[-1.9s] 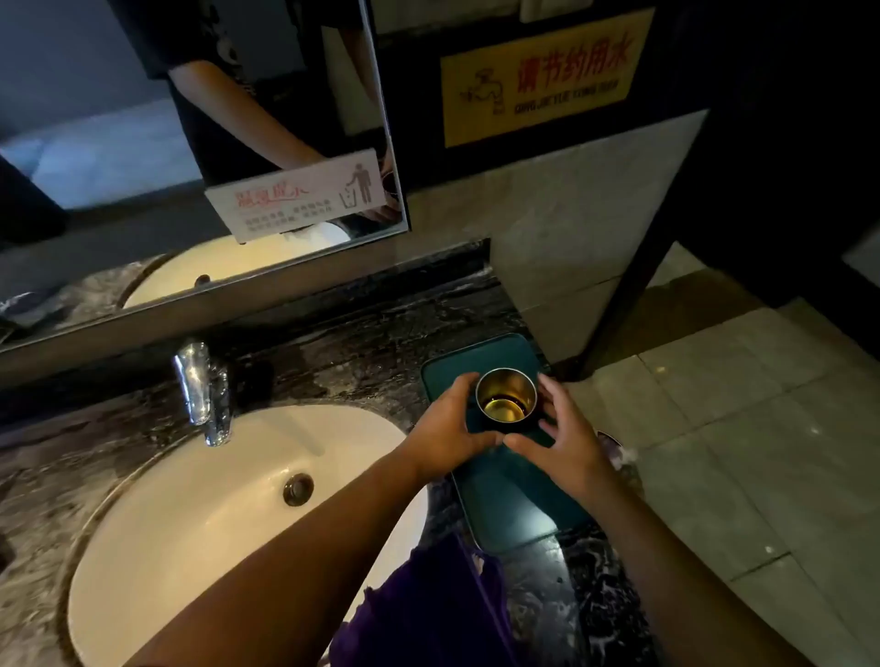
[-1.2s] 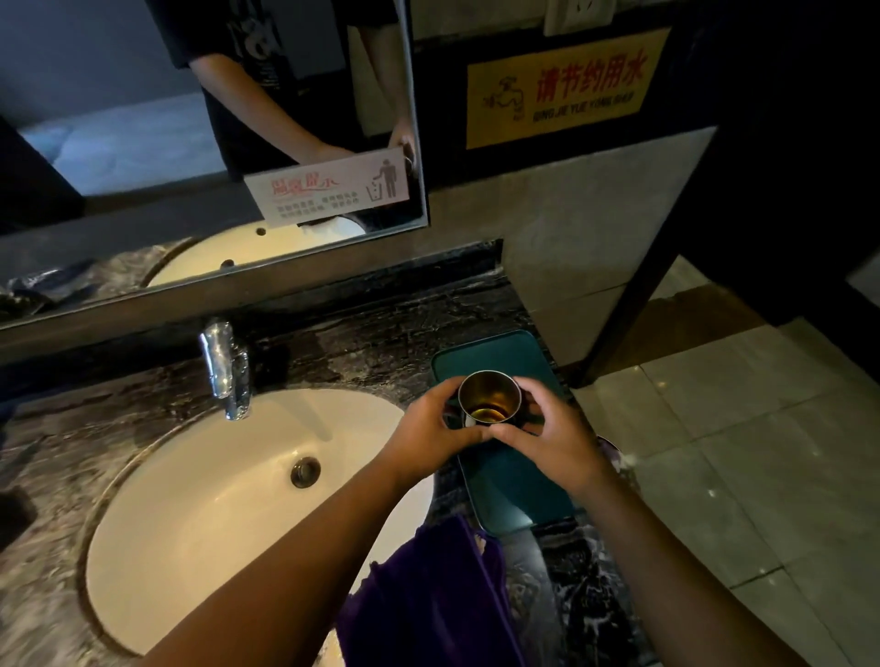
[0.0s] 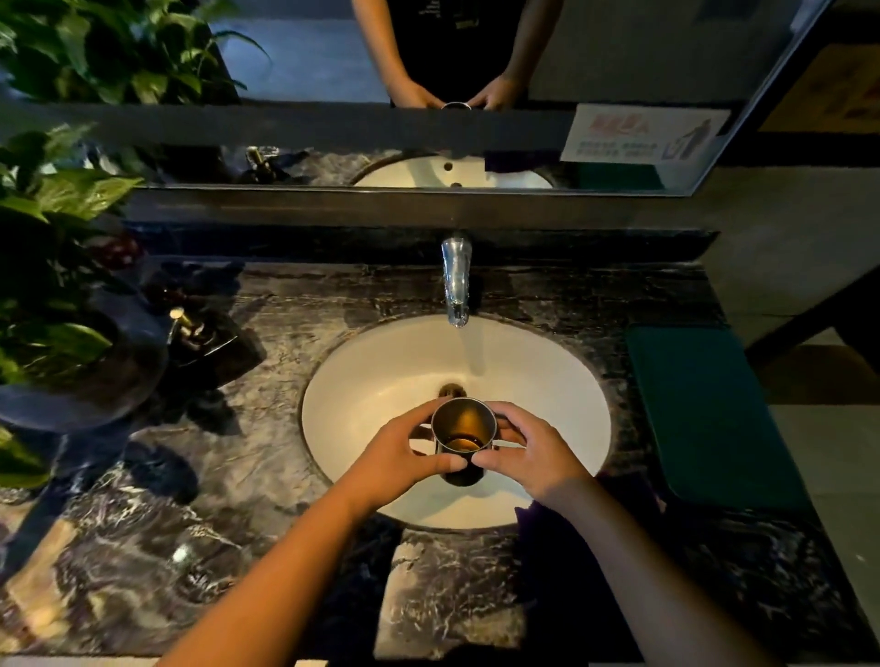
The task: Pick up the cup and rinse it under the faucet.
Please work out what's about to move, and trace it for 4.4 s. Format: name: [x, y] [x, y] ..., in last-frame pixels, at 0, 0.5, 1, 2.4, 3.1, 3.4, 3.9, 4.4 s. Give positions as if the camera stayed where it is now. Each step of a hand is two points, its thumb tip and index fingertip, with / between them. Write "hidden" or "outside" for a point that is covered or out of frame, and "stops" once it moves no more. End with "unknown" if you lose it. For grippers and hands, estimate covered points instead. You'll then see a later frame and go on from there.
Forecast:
dark green metal cup: [463, 437] [456, 398] [450, 363] [456, 357] [458, 355] [458, 357] [454, 357] [451, 356]
left hand: [468, 458]/[459, 400] [464, 419]/[453, 376] [458, 377]/[452, 346] [464, 368]/[453, 337] [466, 366]/[454, 333] [466, 370]/[455, 336] [463, 370]/[449, 337] [459, 363]/[448, 335]
right hand: [471, 456]/[475, 409] [466, 414]/[465, 374] [459, 377]/[456, 356] [457, 282]/[450, 302] [455, 277]/[452, 283] [457, 278]/[449, 293] [491, 295]/[480, 311] [480, 339]/[471, 333]

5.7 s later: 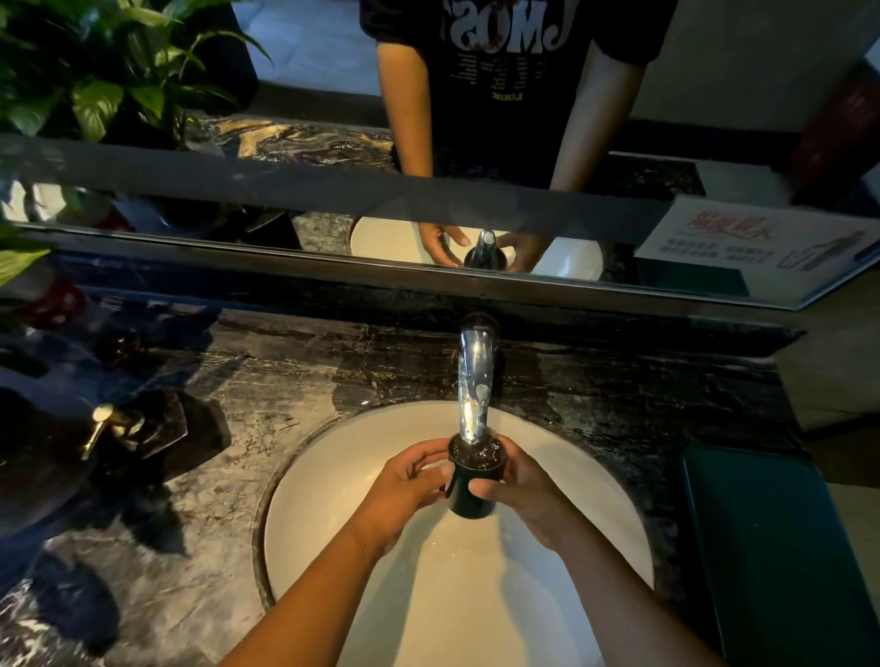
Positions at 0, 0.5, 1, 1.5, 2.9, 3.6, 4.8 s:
dark green metal cup: [474, 476] [467, 482] [471, 491] [484, 503] [460, 487] stops
left hand: [453, 465]/[459, 443] [431, 456]/[439, 452] [437, 458]/[442, 453] [442, 473]/[463, 477] [431, 447]/[440, 444] [440, 455]/[454, 451] [440, 455]/[456, 455]
right hand: [465, 485]/[469, 434] [461, 499]/[465, 448] [461, 503]/[463, 454] [463, 477]/[464, 476] [446, 498]/[456, 447] [450, 492]/[458, 456] [450, 482]/[461, 452]

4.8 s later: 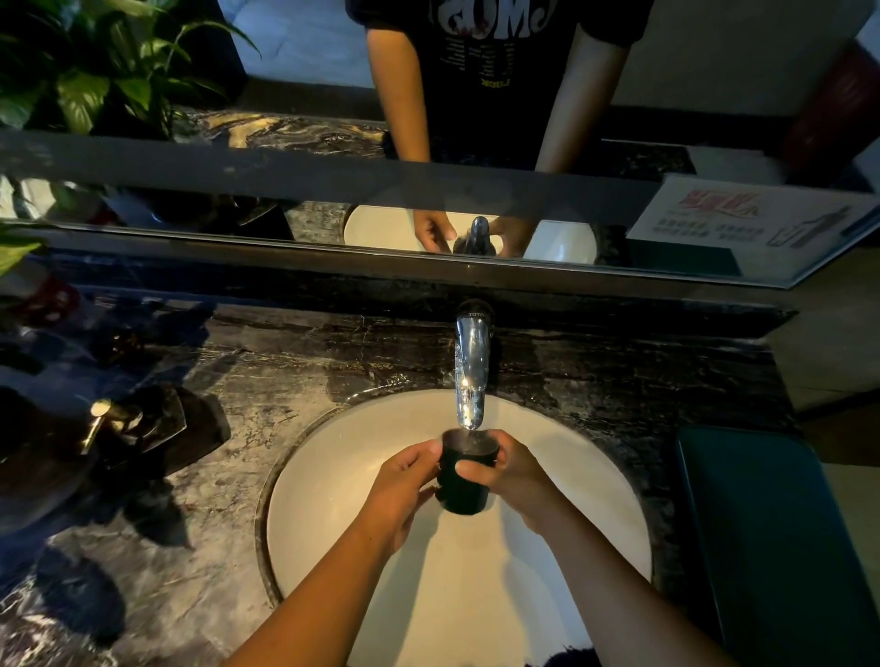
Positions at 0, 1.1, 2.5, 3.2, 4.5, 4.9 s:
dark green metal cup: [466, 472] [461, 471] [479, 512] [489, 529] [468, 478] [466, 468]
left hand: [439, 442]/[455, 442] [429, 438]/[441, 440] [448, 470]/[472, 486] [455, 487]/[483, 501] [453, 449]/[461, 459] [443, 433]/[465, 445]
right hand: [449, 468]/[460, 439] [449, 477]/[455, 438] [460, 483]/[479, 464] [460, 498]/[477, 508] [462, 437]/[471, 453] [455, 426]/[464, 446]

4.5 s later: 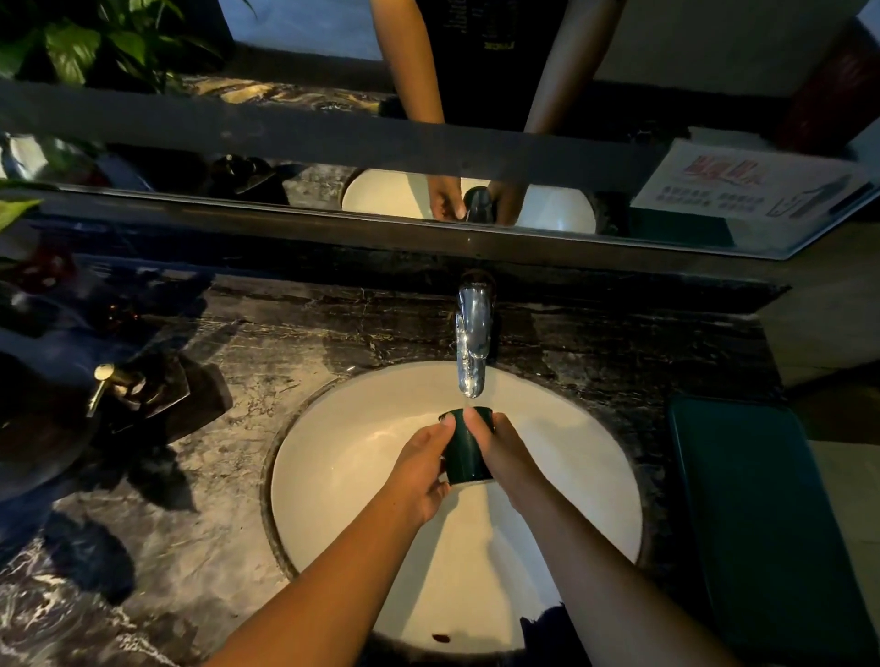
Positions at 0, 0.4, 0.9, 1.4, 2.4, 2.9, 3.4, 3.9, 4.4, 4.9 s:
left hand: [453, 417]/[460, 428] [444, 402]/[464, 415] [439, 406]/[469, 422] [432, 411]/[465, 432] [453, 398]/[468, 432] [450, 398]/[469, 432] [436, 408]/[459, 433] [434, 402]/[463, 427] [440, 400]/[468, 425] [456, 395]/[469, 434]
right hand: [462, 405]/[470, 423] [455, 396]/[463, 416] [467, 397]/[453, 425] [480, 402]/[456, 423] [468, 396]/[458, 413] [456, 396]/[457, 413] [452, 397]/[456, 412] [472, 394]/[448, 418] [472, 394]/[454, 415] [471, 399]/[456, 418]

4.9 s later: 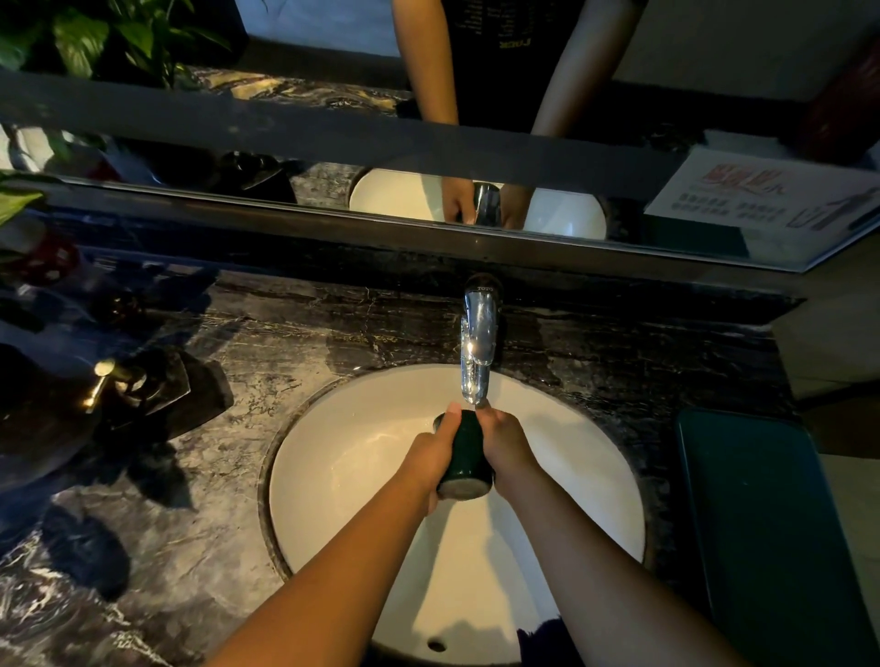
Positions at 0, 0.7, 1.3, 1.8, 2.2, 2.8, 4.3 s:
dark green metal cup: [465, 454] [457, 431] stops
left hand: [459, 400]/[471, 439] [434, 392]/[465, 418] [439, 398]/[471, 424] [434, 402]/[466, 424] [438, 402]/[467, 421] [452, 395]/[470, 424] [446, 392]/[471, 422]
right hand: [474, 404]/[459, 423] [457, 397]/[457, 396] [447, 408]/[460, 389] [443, 410]/[460, 391] [468, 397]/[461, 399] [463, 397]/[468, 396] [452, 400]/[461, 385]

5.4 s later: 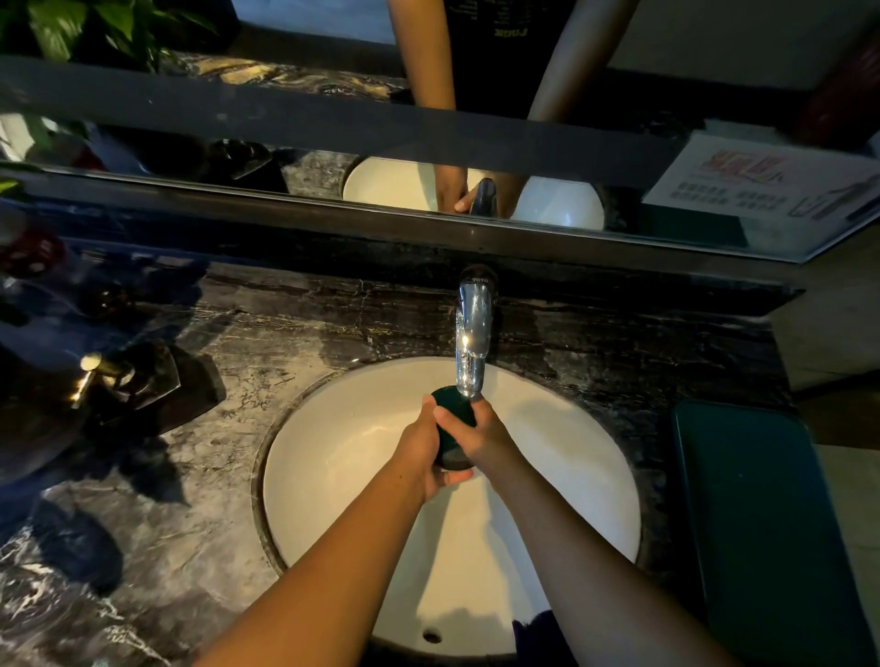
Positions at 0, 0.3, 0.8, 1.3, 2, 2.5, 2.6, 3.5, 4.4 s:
dark green metal cup: [454, 428] [452, 429] [451, 422] [452, 419] [429, 407] stops
left hand: [429, 396]/[464, 416] [451, 396]/[469, 422] [431, 389]/[462, 416] [443, 383]/[467, 411] [437, 395]/[444, 401] [434, 398]/[438, 400] [432, 396]/[435, 397] [440, 390]/[447, 394] [433, 389]/[444, 396]
right hand: [429, 408]/[440, 394] [456, 394]/[448, 385] [449, 392]/[447, 383] [445, 385]/[443, 379] [484, 397]/[450, 387] [492, 385]/[440, 384] [485, 388]/[441, 385] [496, 374]/[448, 376] [479, 398]/[445, 389]

